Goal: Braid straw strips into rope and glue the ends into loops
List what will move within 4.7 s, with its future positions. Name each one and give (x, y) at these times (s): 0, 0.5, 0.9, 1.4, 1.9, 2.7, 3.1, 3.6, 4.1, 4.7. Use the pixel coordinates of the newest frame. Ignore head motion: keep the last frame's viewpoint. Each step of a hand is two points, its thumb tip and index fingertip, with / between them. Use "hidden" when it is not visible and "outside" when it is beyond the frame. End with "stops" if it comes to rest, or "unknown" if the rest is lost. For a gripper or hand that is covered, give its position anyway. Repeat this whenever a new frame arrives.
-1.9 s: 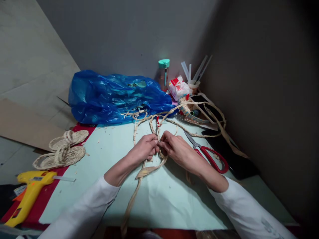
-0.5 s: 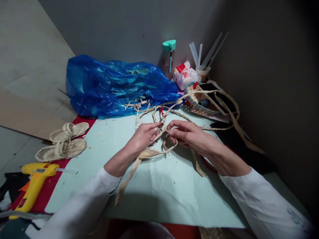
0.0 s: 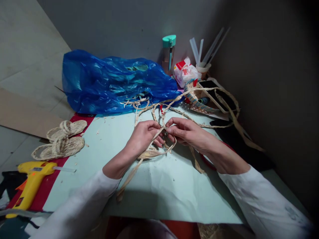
left hand: (160, 132)/(163, 132) (163, 132)/(164, 133) (164, 132)/(162, 135) (163, 131)/(161, 132) (163, 131)/(162, 129) (161, 131)/(160, 136) (162, 136)/(165, 138) (163, 130)/(164, 133) (166, 134)/(165, 137) (165, 131)/(161, 136)
right hand: (166, 130)/(168, 132) (165, 132)/(167, 136) (166, 134)/(168, 140) (165, 143)/(160, 139) (157, 132)/(159, 137) (166, 130)/(165, 139) (166, 131)/(164, 141) (166, 130)/(166, 136) (169, 135)/(165, 142) (163, 145)/(159, 144)

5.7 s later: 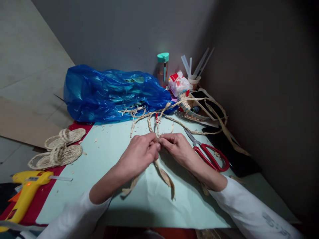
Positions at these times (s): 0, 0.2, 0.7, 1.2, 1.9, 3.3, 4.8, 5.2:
straw braid with loose strip ends: (158, 136) (157, 133) (161, 134) (161, 135) (157, 134) (155, 140) (158, 140) (157, 143)
braided straw rope: (132, 130) (132, 130) (132, 130) (133, 123) (121, 145) stops
left hand: (157, 144)/(158, 151) (164, 150)/(164, 157) (157, 138)/(161, 141) (140, 134)/(140, 139) (161, 144)/(162, 143) (158, 144)/(159, 144) (163, 144)/(161, 145) (159, 148)/(158, 143)
right hand: (159, 140)/(162, 151) (160, 137)/(159, 147) (162, 135)/(166, 143) (160, 136)/(166, 146) (158, 138)/(160, 148) (157, 141)/(157, 148) (158, 144)/(155, 149) (160, 150)/(158, 152)

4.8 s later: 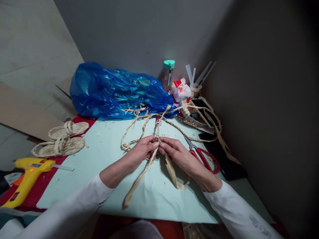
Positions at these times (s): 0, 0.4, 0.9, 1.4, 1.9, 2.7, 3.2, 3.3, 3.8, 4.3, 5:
straw braid with loose strip ends: (159, 140) (157, 143) (157, 144) (157, 143) (161, 145) (161, 143) (159, 147) (159, 146) (159, 143) (157, 147) (159, 149)
left hand: (163, 143)/(161, 145) (159, 147)/(158, 143) (159, 148)/(156, 153) (161, 146)/(157, 150) (161, 151)/(159, 156) (164, 147)/(162, 152) (160, 149)/(159, 155) (160, 147)/(160, 152) (162, 150)/(161, 150) (154, 157)/(153, 163) (163, 148)/(162, 137)
right hand: (158, 143)/(156, 148) (159, 149)/(158, 151) (162, 152)/(163, 156) (165, 141)/(167, 151) (161, 146)/(167, 157) (160, 147)/(163, 155) (160, 154)/(162, 162) (159, 156)/(159, 163) (159, 147)/(159, 154) (158, 150)/(159, 160) (159, 154)/(162, 160)

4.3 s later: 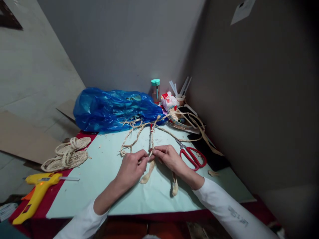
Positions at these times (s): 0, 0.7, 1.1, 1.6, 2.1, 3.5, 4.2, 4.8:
loose flat straw strip: (204, 137) (204, 137) (204, 137) (204, 137) (204, 137) (204, 137) (204, 137) (194, 137)
left hand: (149, 158)/(149, 164) (155, 149)/(155, 141) (155, 155)/(153, 158) (154, 154)/(152, 159) (154, 157)/(154, 162) (158, 154)/(157, 158) (153, 153)/(152, 160) (154, 154)/(154, 158)
right hand: (152, 151)/(154, 160) (152, 153)/(156, 159) (156, 155)/(158, 156) (153, 167)/(150, 170) (153, 152)/(153, 160) (155, 156)/(155, 165) (170, 148)/(169, 160) (194, 134)/(193, 137)

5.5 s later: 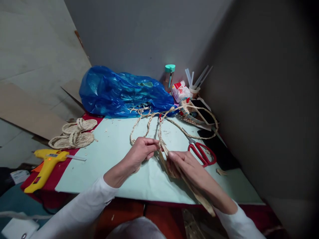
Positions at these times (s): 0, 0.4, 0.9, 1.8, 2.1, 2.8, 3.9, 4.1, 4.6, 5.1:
loose flat straw strip: (187, 181) (185, 187) (192, 187) (172, 149) (163, 154) (192, 132) (222, 131) stops
left hand: (161, 147)/(163, 148) (163, 146)/(162, 150) (163, 145)/(163, 149) (163, 147)/(163, 149) (163, 148)/(161, 150) (165, 147)/(163, 152) (166, 150)/(165, 155) (164, 148)/(164, 153) (163, 151)/(164, 150) (159, 154)/(157, 158)
right hand: (169, 151)/(172, 169) (166, 153)/(173, 171) (172, 151)/(176, 166) (170, 151)/(171, 159) (163, 157)/(161, 162) (192, 128)/(190, 134) (167, 154)/(166, 161) (162, 161)/(158, 164) (161, 147)/(160, 154) unknown

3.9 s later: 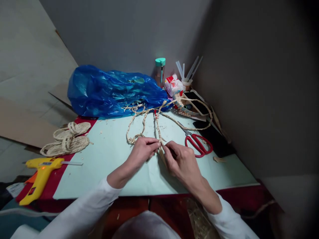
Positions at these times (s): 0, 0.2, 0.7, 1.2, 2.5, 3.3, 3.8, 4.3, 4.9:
straw braid with loose strip ends: (160, 140) (159, 140) (156, 139) (158, 143) (159, 145) (154, 143) (157, 145) (158, 144) (156, 146)
left hand: (163, 145)/(162, 150) (160, 143)/(161, 148) (160, 145)/(161, 144) (156, 149)/(155, 153) (161, 149)/(160, 152) (156, 152)/(155, 149) (159, 165)/(163, 170) (158, 147)/(157, 145) (158, 152)/(160, 157)
right hand: (164, 148)/(163, 156) (160, 156)/(156, 159) (157, 142)/(157, 150) unknown

